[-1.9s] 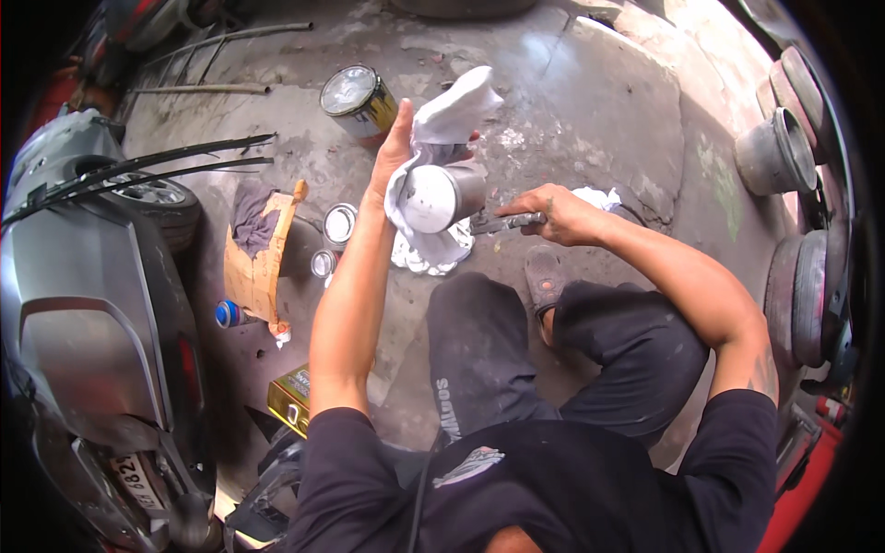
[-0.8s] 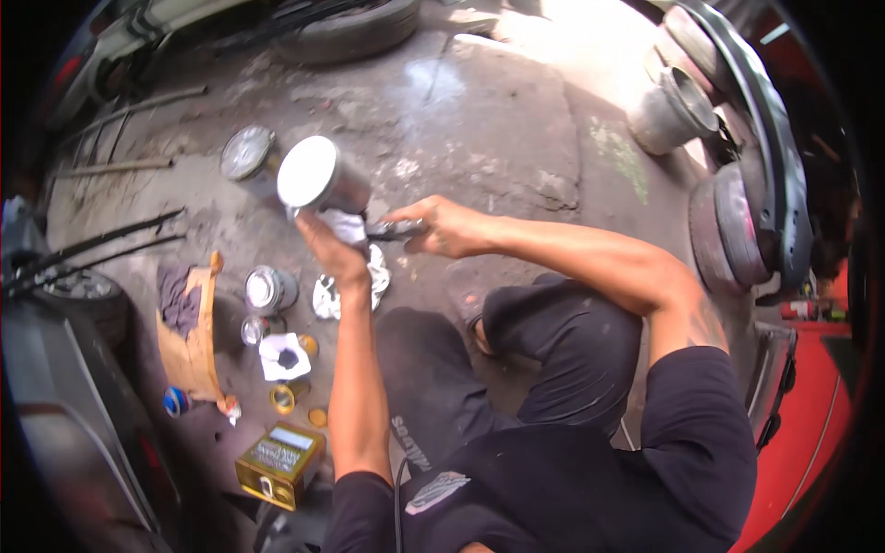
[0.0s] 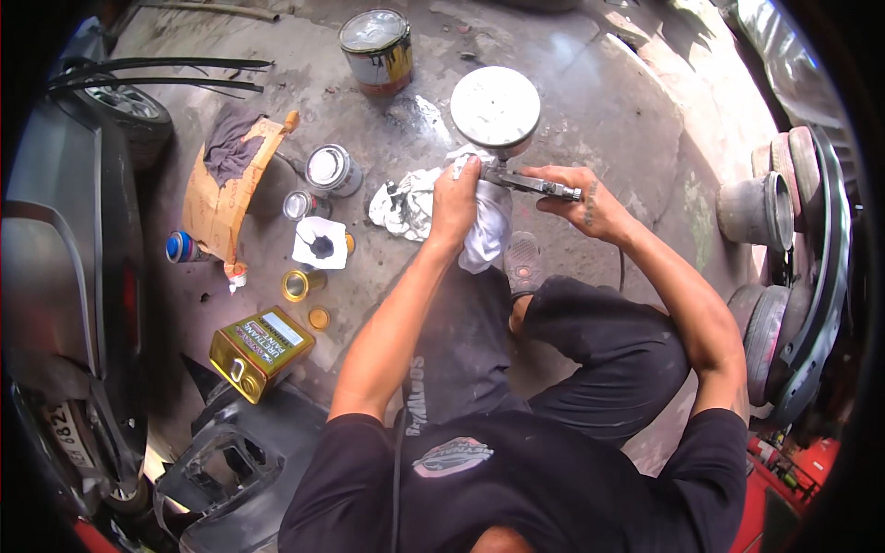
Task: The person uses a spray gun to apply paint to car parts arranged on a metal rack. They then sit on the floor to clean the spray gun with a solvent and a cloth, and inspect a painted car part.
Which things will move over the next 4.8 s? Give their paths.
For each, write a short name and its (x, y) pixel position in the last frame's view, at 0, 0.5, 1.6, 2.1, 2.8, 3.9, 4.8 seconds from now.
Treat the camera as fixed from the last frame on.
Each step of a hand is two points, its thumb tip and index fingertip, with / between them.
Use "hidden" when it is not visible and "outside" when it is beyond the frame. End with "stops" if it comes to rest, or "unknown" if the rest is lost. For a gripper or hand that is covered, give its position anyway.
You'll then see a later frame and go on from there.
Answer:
spray gun with metal cup: (498, 149) (483, 151) (440, 227) (507, 131) (536, 112) (532, 147) (509, 202)
white wiping cloth: (483, 218) (428, 75) (374, 231) (443, 175) (498, 182) (433, 118) (486, 108)
left hand: (474, 158)/(483, 164) (434, 96)/(473, 94) (485, 222)/(479, 220) (410, 140)/(440, 133) (467, 142)/(496, 143) (376, 96)/(404, 76) (507, 145)/(465, 102)
right hand: (544, 206)/(524, 172) (528, 221)/(506, 190) (535, 242)/(491, 229) (535, 201)/(521, 169) (560, 199)/(546, 181) (566, 211)/(546, 188) (538, 228)/(522, 202)

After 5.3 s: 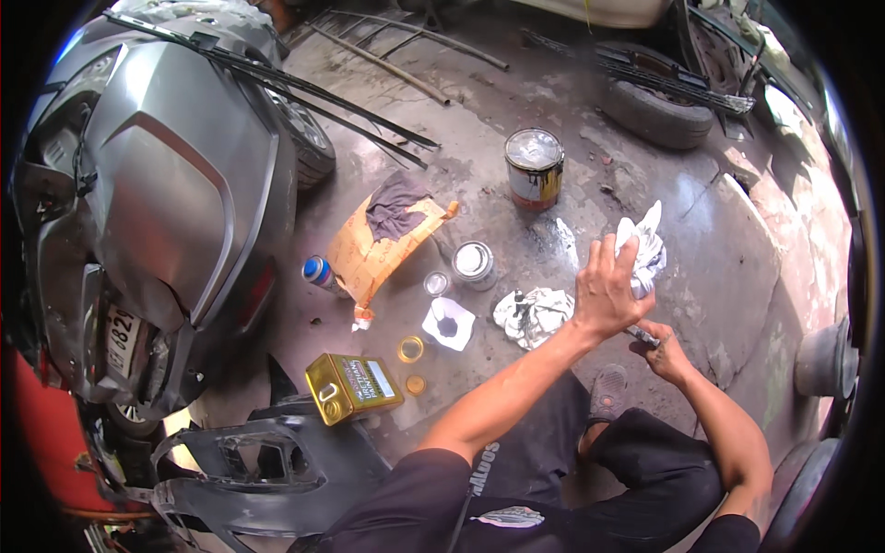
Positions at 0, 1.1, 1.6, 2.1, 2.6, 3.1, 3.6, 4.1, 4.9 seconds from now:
spray gun with metal cup: (637, 332) (605, 305) (592, 311) (581, 310) (532, 318) (503, 334) stops
white wiping cloth: (642, 249) (584, 296) (600, 328) (579, 340) (476, 406) (481, 393) (572, 353) (473, 314) (379, 253)
left hand: (641, 290)/(626, 241) (590, 253)/(604, 245) (584, 297)/(595, 304) (575, 323)/(570, 323) (466, 398)/(463, 392) (484, 391)/(475, 379) (462, 362)/(431, 337) (490, 322)/(479, 295) (437, 311)/(428, 314)
right hand: (634, 355)/(627, 329) (628, 355)/(616, 331) (629, 353)/(620, 330) (624, 347)/(617, 327) (573, 347)/(569, 341) (583, 326)/(581, 290) (575, 354)/(572, 316) (547, 366)/(560, 305) (637, 360)/(636, 324)

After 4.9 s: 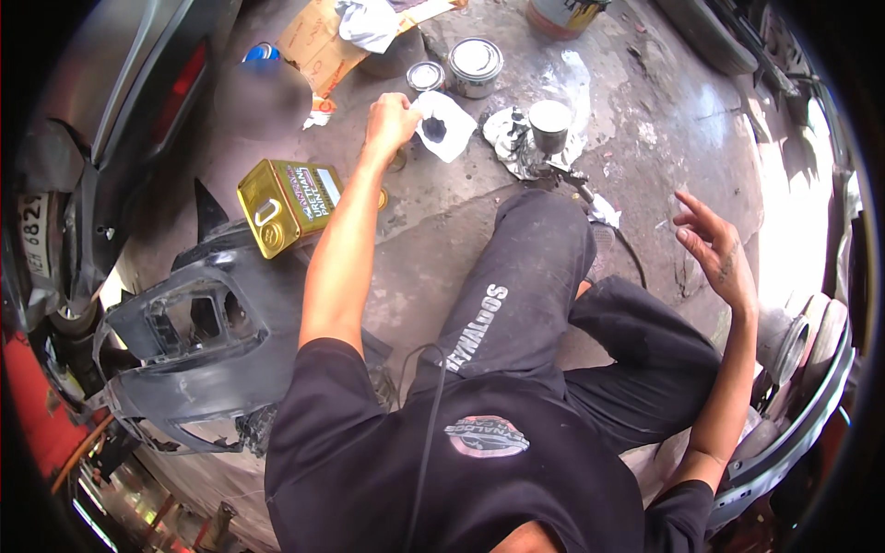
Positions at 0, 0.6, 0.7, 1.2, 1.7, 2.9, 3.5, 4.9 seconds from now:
paint-stained white paper strainer: (441, 126) (387, 86) (384, 90) (358, 144) (371, 153) (336, 136) (342, 136) (356, 140)
left hand: (422, 111)/(408, 115) (363, 82)/(368, 87) (358, 89)/(363, 93) (339, 143)/(340, 152) (352, 148)/(341, 143) (346, 154)/(338, 155) (355, 156)/(347, 149) (397, 126)/(395, 118)

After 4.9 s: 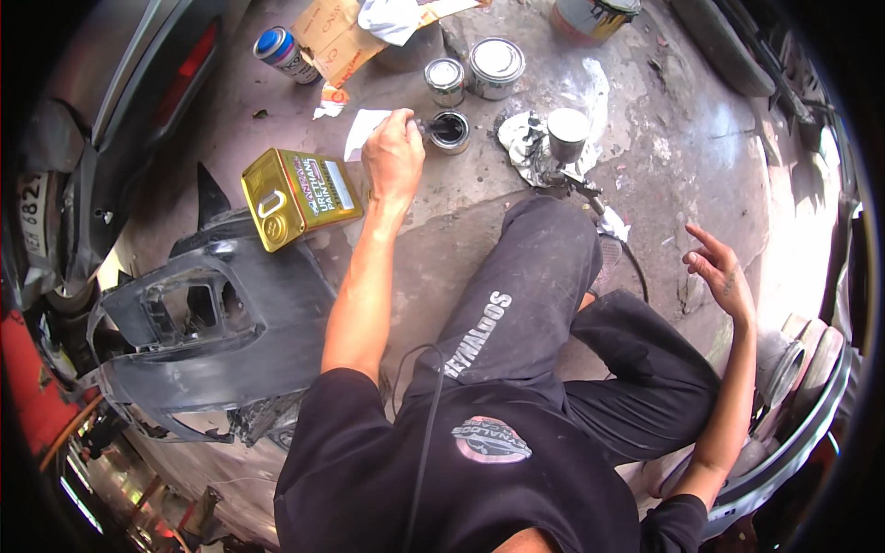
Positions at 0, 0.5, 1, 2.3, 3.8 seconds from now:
left hand: (412, 123)/(410, 115) (431, 128)/(413, 95) (574, 234)/(576, 212) (463, 213)/(473, 189) (586, 272)/(595, 244)
right hand: (689, 257)/(689, 228) (688, 257)/(689, 230) (742, 342)/(749, 336) (650, 451)/(647, 472) (564, 203)/(561, 181)

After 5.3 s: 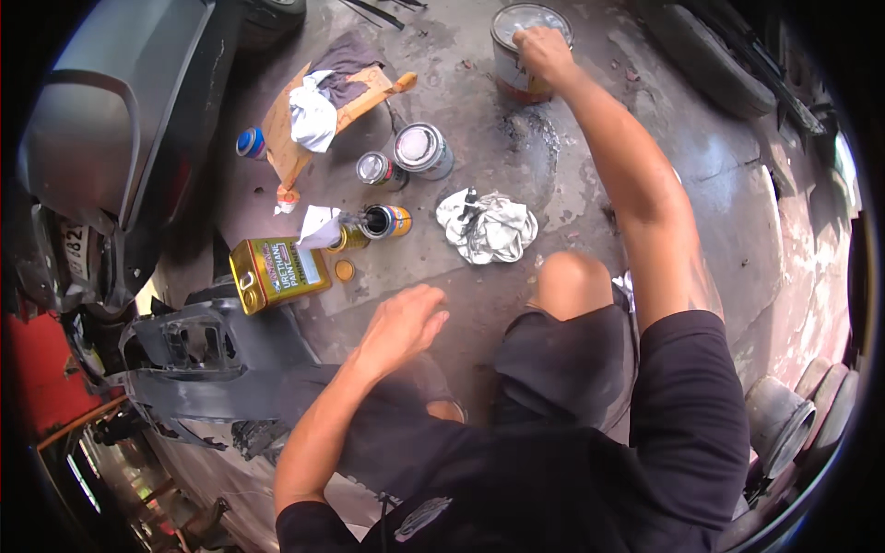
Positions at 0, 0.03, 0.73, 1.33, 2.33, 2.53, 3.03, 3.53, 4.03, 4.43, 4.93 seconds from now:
large paint can: (527, 65) (527, 65) (527, 65) (527, 65) (527, 65) (530, 55) (512, 70) (510, 119) (508, 128) (425, 157) (445, 173)
round metal paint can lid: (531, 26) (528, 31) (543, 149) (565, 201) stops
small open orange can of black paint: (386, 221) (386, 221) (382, 225) (413, 217) (425, 220) stops
left hand: (445, 319)/(441, 305) (436, 317)/(431, 304) (402, 227)/(370, 223) (429, 231)/(402, 210) (410, 253)/(384, 231) (409, 255)/(404, 248) (463, 85)/(455, 85) (449, 96)/(470, 99) (458, 101)/(474, 95) (352, 87)/(402, 73) (398, 138)/(419, 124)
right hand: (516, 49)/(518, 49) (515, 47)/(519, 47) (569, 142)/(575, 141) (506, 233)/(481, 219) (579, 40)/(591, 41) (575, 23)/(574, 29) (554, 36)/(552, 44) (562, 113)/(551, 103) (561, 114)/(547, 101) (526, 70)/(485, 63) (514, 113)/(489, 129)

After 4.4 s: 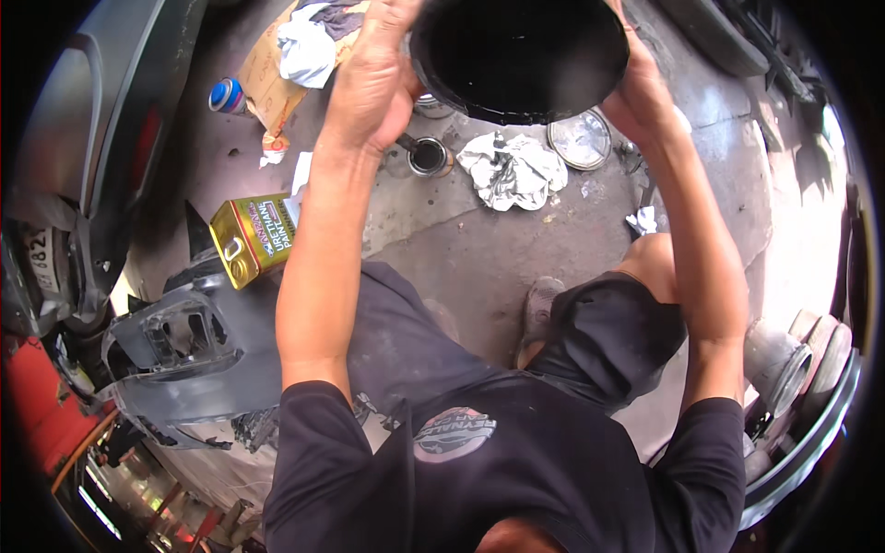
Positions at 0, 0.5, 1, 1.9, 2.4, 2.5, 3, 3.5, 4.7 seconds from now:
large paint can: (517, 53) (498, 87) (453, 66) (376, 60) (364, 39) (359, 38) (347, 50) (371, 89) (375, 102)
left hand: outside (436, 50)/(453, 41) (365, 44)/(397, 32) (255, 37)/outside (243, 49)/(278, 11) (228, 55)/(263, 13) (219, 67)/outside (244, 52)/(291, 1) (249, 85)/(261, 24)
right hand: outside (561, 38)/(526, 54) (515, 2)/outside outside outside outside outside outside (443, 22)/outside

